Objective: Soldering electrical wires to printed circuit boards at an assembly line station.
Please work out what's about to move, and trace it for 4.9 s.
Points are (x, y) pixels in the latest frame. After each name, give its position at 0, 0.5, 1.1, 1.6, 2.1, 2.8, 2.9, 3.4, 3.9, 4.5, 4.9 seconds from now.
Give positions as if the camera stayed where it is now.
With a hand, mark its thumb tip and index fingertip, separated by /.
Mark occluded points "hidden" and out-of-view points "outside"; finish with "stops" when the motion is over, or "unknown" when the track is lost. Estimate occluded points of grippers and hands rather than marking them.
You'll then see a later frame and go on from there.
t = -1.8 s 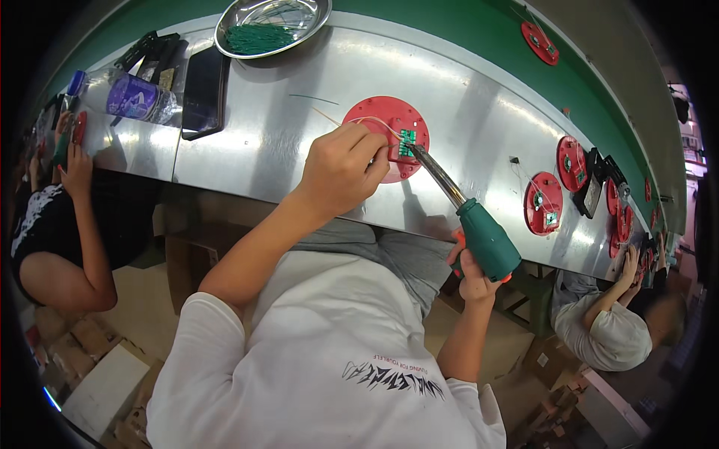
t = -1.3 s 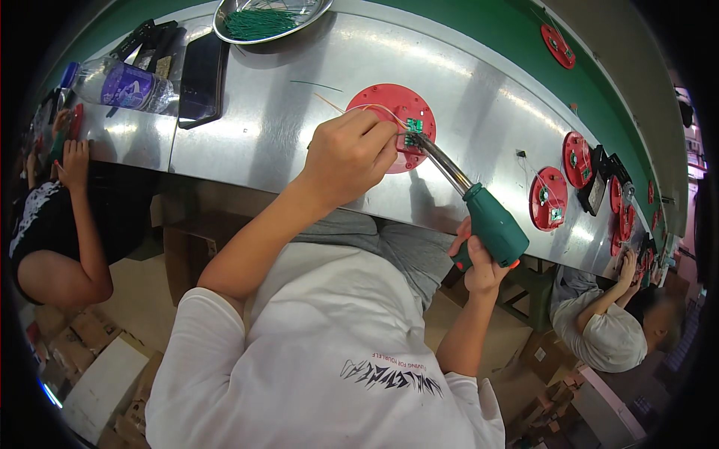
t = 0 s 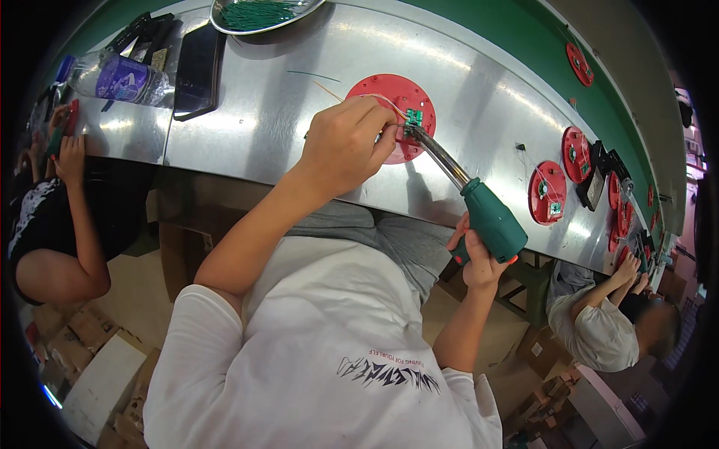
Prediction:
green soldering gun: (488, 216) (501, 222) (569, 224) (567, 264) (568, 256) (573, 248) (573, 247) (575, 241) (573, 228) (575, 225) (553, 213)
red disc with circuit board: (390, 118) (390, 118) (404, 121) (557, 4) stops
red disc with circuit board: (547, 192) (547, 192) (547, 192) (547, 192) (463, 143) (405, 116) stops
left hand: (390, 128)/(391, 123) (390, 128)/(389, 124) (379, 106)/(367, 86) (539, 146)/(571, 140) (454, 140)/(446, 131) (287, 10)/(287, 6) (287, 6)/(286, 4) outside outside outside outside
right hand: (466, 232)/(467, 210) (479, 236)/(487, 203) (560, 232)/(553, 209) (567, 259)/(562, 232) (568, 253)/(561, 227) (570, 247)/(561, 221) (571, 246)/(561, 220) (570, 241)/(559, 220) (566, 232)/(555, 213) (567, 228)/(560, 208) (543, 219)/(545, 201)

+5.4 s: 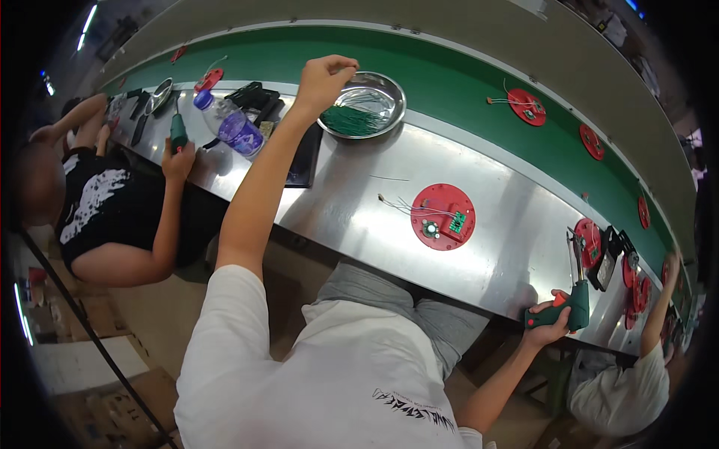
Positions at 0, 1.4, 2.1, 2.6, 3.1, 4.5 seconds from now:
green soldering gun: (577, 303) (498, 288) (495, 297) (511, 300) (505, 299) (501, 291)
thin green wire: (358, 74) (448, 220) stops
left hand: (352, 69)/(354, 66) (439, 224)/(443, 219) (428, 226)/(433, 222) (442, 223)/(445, 218) (438, 220)/(443, 212) (439, 224)/(444, 218)
right hand: (570, 307)/(562, 291) (481, 303)/(484, 284) (481, 306)/(482, 297) (493, 310)/(502, 287) (487, 308)/(494, 287) (485, 302)/(488, 284)

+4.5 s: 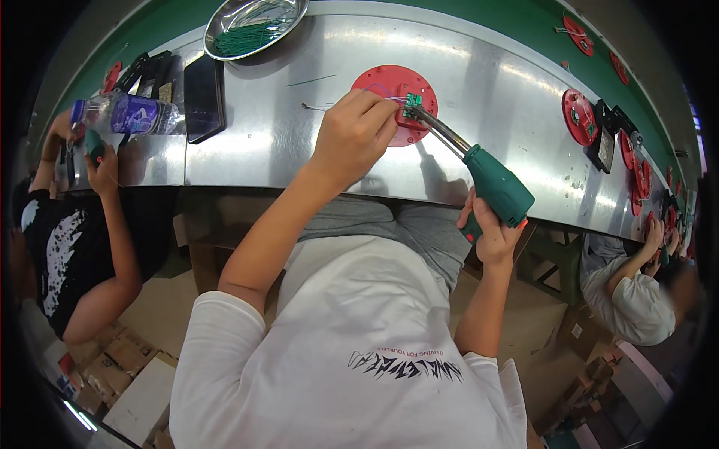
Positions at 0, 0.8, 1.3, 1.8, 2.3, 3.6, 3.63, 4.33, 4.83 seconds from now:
green soldering gun: (494, 183) (555, 171) (558, 175) (556, 165) (552, 186) (580, 222) (580, 222) (595, 216) (599, 212)
red disc with circuit board: (577, 35) (577, 35) (577, 35) (577, 35) (577, 35) (633, 90) (632, 92) (509, 65) (508, 114)
left hand: (391, 116)/(395, 108) (392, 115)/(396, 107) (388, 120)/(394, 105) (367, 144)/(371, 134) (366, 145)/(370, 143) (597, 69)/(599, 72) (597, 68)/(598, 71) outside (425, 58)/(441, 60)
right hand: (476, 200)/(475, 177) (544, 182)/(534, 158) (550, 183)/(532, 166) (548, 173)/(531, 159) (543, 191)/(537, 171) (578, 216)/(573, 202) (578, 216)/(573, 202) (595, 212)/(583, 189) (597, 206)/(583, 186)

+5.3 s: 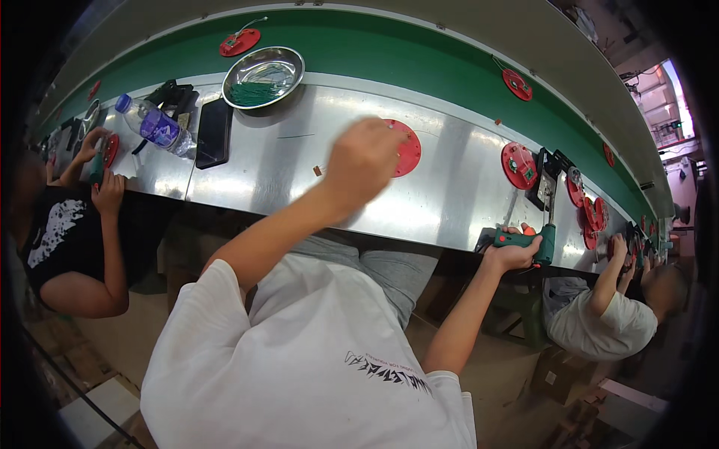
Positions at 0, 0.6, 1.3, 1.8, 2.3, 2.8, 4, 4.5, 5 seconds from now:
green soldering gun: (544, 244) (543, 242) (541, 234) (544, 242) (544, 236) (524, 236) (430, 236) (435, 246) (432, 247)
red disc with circuit board: (392, 148) (327, 173) (311, 167) (341, 175) stops
thin green wire: (295, 136) (295, 136) (295, 136) (299, 147) (301, 224) (332, 188) (347, 178) stops
left hand: (383, 142)/(390, 133) (323, 154)/(331, 160) (318, 182)/(311, 160) (290, 158)/(295, 151) (287, 232)/(291, 219) (319, 204)/(325, 196) (339, 185)/(337, 181) (339, 185)/(337, 181) (335, 189)/(340, 175)
right hand: (541, 238)/(526, 224) (540, 237)/(526, 222) (538, 229)/(523, 218) (541, 238)/(526, 224) (542, 234)/(524, 220) (519, 240)/(507, 222) (414, 250)/(415, 226) (415, 257)/(418, 231) (412, 260)/(415, 232)

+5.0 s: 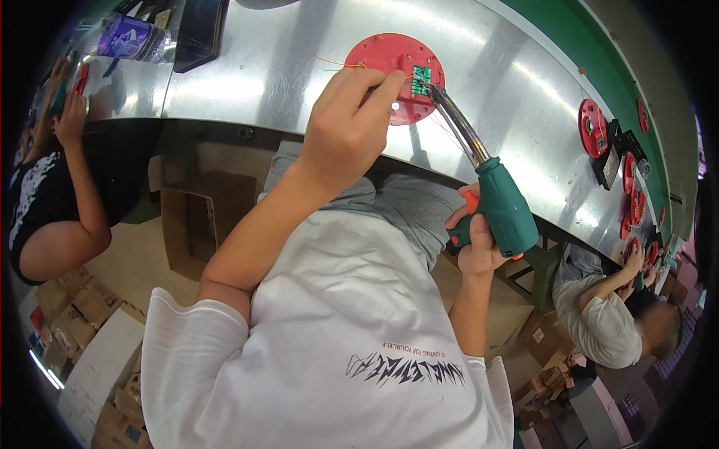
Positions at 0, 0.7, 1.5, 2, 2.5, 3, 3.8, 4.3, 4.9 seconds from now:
green soldering gun: (503, 205) (503, 187) (563, 199) (576, 192) (567, 208) (562, 198) (581, 207) stops
red disc with circuit board: (394, 79) (394, 79) (394, 79) (410, 76) outside outside stops
red disc with circuit board: outside outside outside outside outside (486, 17) (378, 60) stops
left hand: (384, 97)/(396, 78) (391, 91)/(398, 84) (392, 93)/(391, 89) (394, 101)/(411, 43) outside (478, 22)/(497, 24) outside outside outside
right hand: (476, 217)/(484, 178) (478, 204)/(477, 170) (543, 200)/(549, 172) (570, 192)/(557, 173) (558, 200)/(553, 190) (558, 189)/(547, 177) (577, 202)/(564, 181) stops

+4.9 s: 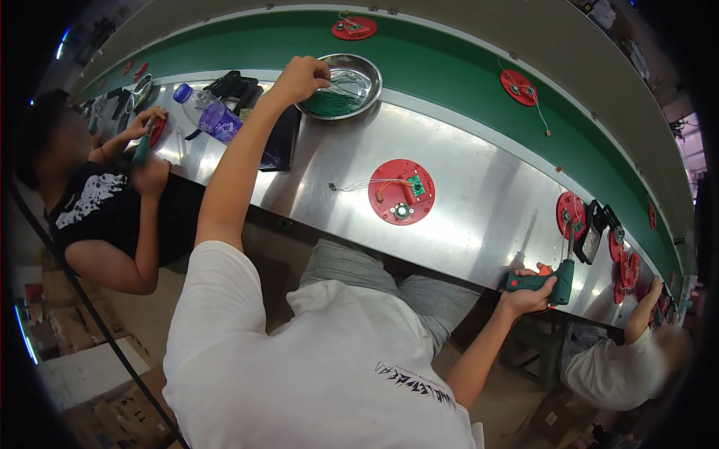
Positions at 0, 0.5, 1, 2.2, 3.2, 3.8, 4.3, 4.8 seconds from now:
green soldering gun: (561, 282) (561, 281) (562, 280) (484, 244) (513, 239) (514, 238) (512, 245) (479, 247)
thin green wire: (336, 82) (338, 78) (325, 68) (408, 189) stops
left hand: (324, 84)/(326, 78) (328, 78)/(331, 76) (317, 67)/(317, 64) (399, 195)/(398, 193) (398, 193)/(397, 190) (396, 189)/(394, 186) (379, 185)/(384, 172) (397, 196)/(397, 188)
right hand: (556, 279)/(544, 265) (557, 277)/(545, 266) (556, 278)/(544, 266) (469, 261)/(468, 241) (504, 250)/(498, 230) (507, 249)/(494, 235) (500, 254)/(492, 236) (464, 263)/(464, 238)

